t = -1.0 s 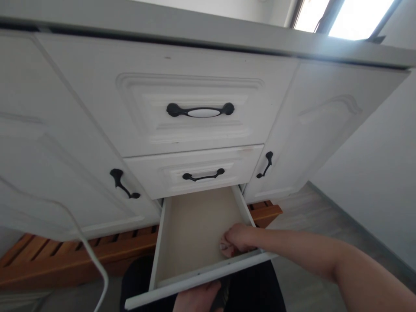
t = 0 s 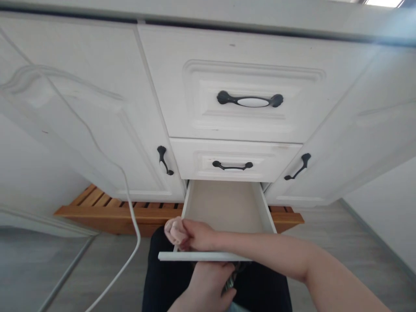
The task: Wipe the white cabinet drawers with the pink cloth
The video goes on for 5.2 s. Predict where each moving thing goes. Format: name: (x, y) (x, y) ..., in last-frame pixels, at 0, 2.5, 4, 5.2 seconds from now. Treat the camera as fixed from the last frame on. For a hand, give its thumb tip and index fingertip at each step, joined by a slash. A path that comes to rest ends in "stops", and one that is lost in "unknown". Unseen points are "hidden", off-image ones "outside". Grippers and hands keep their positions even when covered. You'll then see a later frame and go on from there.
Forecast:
pink cloth: (176, 232) (250, 238) (257, 190) (250, 199)
white drawer with black handle: (226, 232) (229, 193) (225, 192) (225, 192)
left hand: (233, 294)/(233, 277) (226, 197)/(229, 196) (165, 237)/(156, 236) (163, 237)/(154, 237)
right hand: (179, 248)/(173, 235) (253, 236)/(246, 231) (261, 198)/(260, 185) (257, 202)/(249, 195)

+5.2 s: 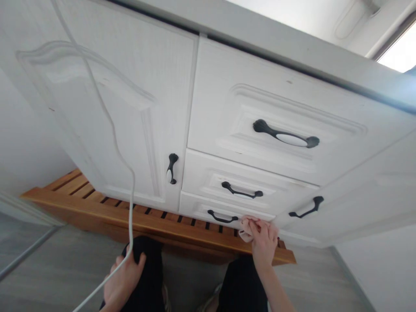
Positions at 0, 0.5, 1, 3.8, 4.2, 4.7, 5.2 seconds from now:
pink cloth: (248, 228) (189, 201) (184, 209) (232, 261) (228, 286) (222, 290) (220, 304)
left hand: (142, 252)/(131, 249) (141, 253)/(130, 246) (139, 252)/(128, 247) (187, 274)/(187, 255) (216, 284)/(233, 267) (215, 279)/(215, 282) (214, 281)/(220, 275)
right hand: (256, 233)/(248, 223) (194, 205)/(188, 195) (179, 215)/(175, 211) (236, 257)/(234, 246) (226, 292)/(227, 266) (232, 272)/(224, 276) (231, 292)/(226, 294)

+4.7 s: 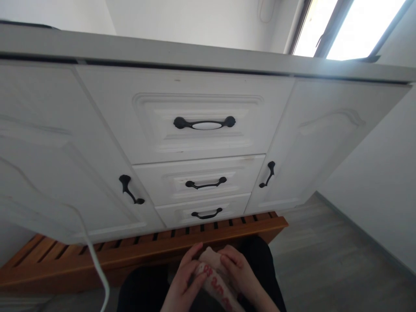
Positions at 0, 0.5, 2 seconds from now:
pink cloth: (214, 277) (208, 290) (216, 292)
left hand: (203, 270)/(207, 273) (197, 272)/(206, 265) (216, 292)/(220, 295)
right hand: (219, 257)/(215, 264) (218, 275)/(215, 278) (210, 275)/(212, 271)

